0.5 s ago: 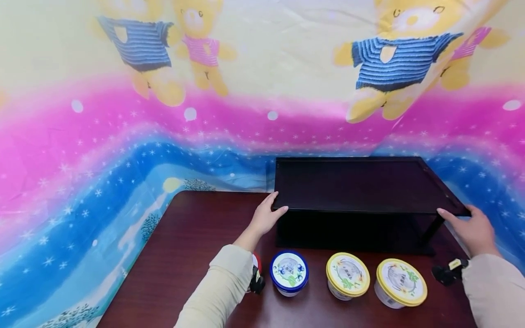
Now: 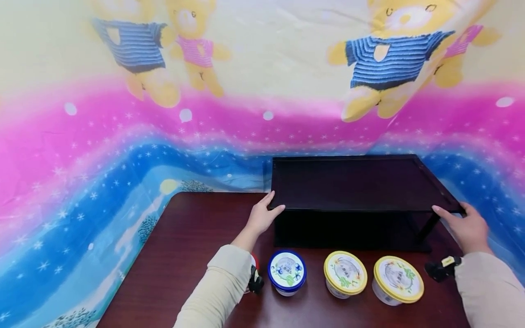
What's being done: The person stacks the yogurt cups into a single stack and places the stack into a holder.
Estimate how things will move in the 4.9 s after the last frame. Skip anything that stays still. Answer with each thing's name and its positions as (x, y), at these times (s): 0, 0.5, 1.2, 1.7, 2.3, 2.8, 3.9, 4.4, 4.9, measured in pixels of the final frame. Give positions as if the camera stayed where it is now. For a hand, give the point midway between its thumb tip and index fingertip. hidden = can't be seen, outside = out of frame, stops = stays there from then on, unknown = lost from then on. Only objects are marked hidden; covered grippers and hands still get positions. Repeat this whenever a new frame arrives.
black two-tier shelf: (358, 198) (354, 199) (334, 201) (320, 203) (305, 202) stops
left hand: (281, 198) (277, 199) (257, 203) (243, 205) (229, 205) (227, 205) (223, 224) (222, 238) (225, 254)

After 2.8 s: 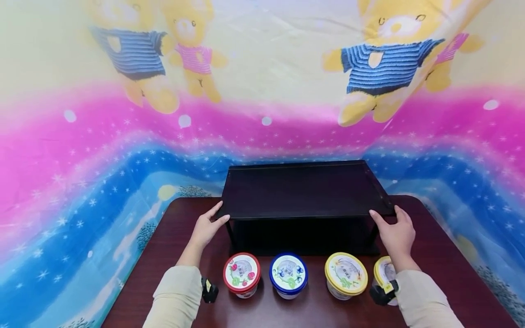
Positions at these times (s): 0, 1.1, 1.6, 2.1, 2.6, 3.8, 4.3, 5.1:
yellow-lidded yogurt cup: (393, 280) (393, 280) (393, 280) (393, 280) (393, 280) (396, 280) (397, 280) (399, 264)
left hand: (228, 209) (223, 228) (222, 242) (226, 259) (228, 275) (242, 280) stops
right hand: (390, 209) (403, 227) (408, 248) (410, 262) (410, 270) (408, 277) (409, 278) (414, 262)

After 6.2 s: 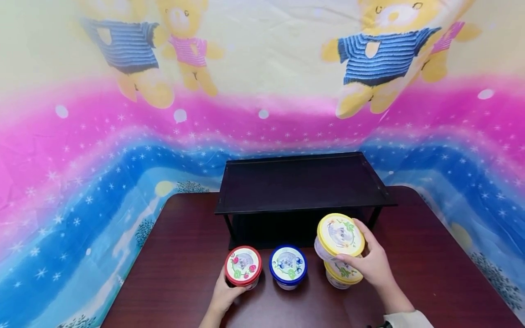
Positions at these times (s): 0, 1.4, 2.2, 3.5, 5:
yellow-lidded yogurt cup: (339, 239) (266, 239) (249, 247) (240, 255) (241, 255)
right hand: (350, 237) (274, 235) (254, 242) (246, 248) (306, 243)

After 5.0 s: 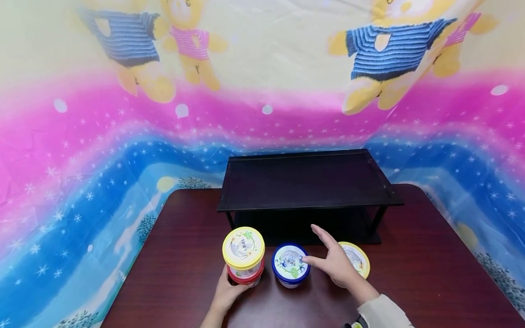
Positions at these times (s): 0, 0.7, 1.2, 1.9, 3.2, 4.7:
yellow-lidded yogurt cup: (351, 262) (351, 262) (351, 262) (348, 265) (348, 265) (328, 251)
right hand: (310, 243) (335, 249) (352, 254) (357, 261) (356, 264) (338, 249)

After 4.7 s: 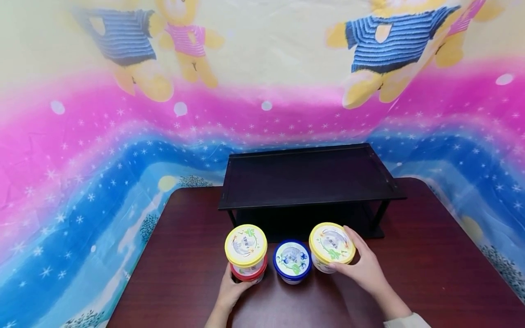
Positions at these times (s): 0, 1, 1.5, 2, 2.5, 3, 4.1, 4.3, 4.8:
yellow-lidded yogurt cup: (331, 248) (314, 232) (295, 225) (272, 226) (256, 230) (249, 231) (242, 233) stops
right hand: (341, 246) (326, 230) (307, 223) (283, 222) (266, 224) (257, 225) (249, 226) stops

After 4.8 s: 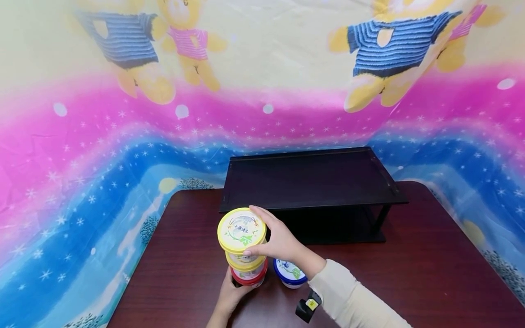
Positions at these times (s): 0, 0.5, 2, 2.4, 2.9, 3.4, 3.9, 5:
blue-lidded yogurt cup: (291, 270) (291, 270) (291, 270) (293, 265) (293, 264) (295, 266) (303, 257) (298, 210)
right hand: (249, 228) (250, 228) (299, 255) (297, 262) (297, 265) (300, 264) (309, 254) (312, 205)

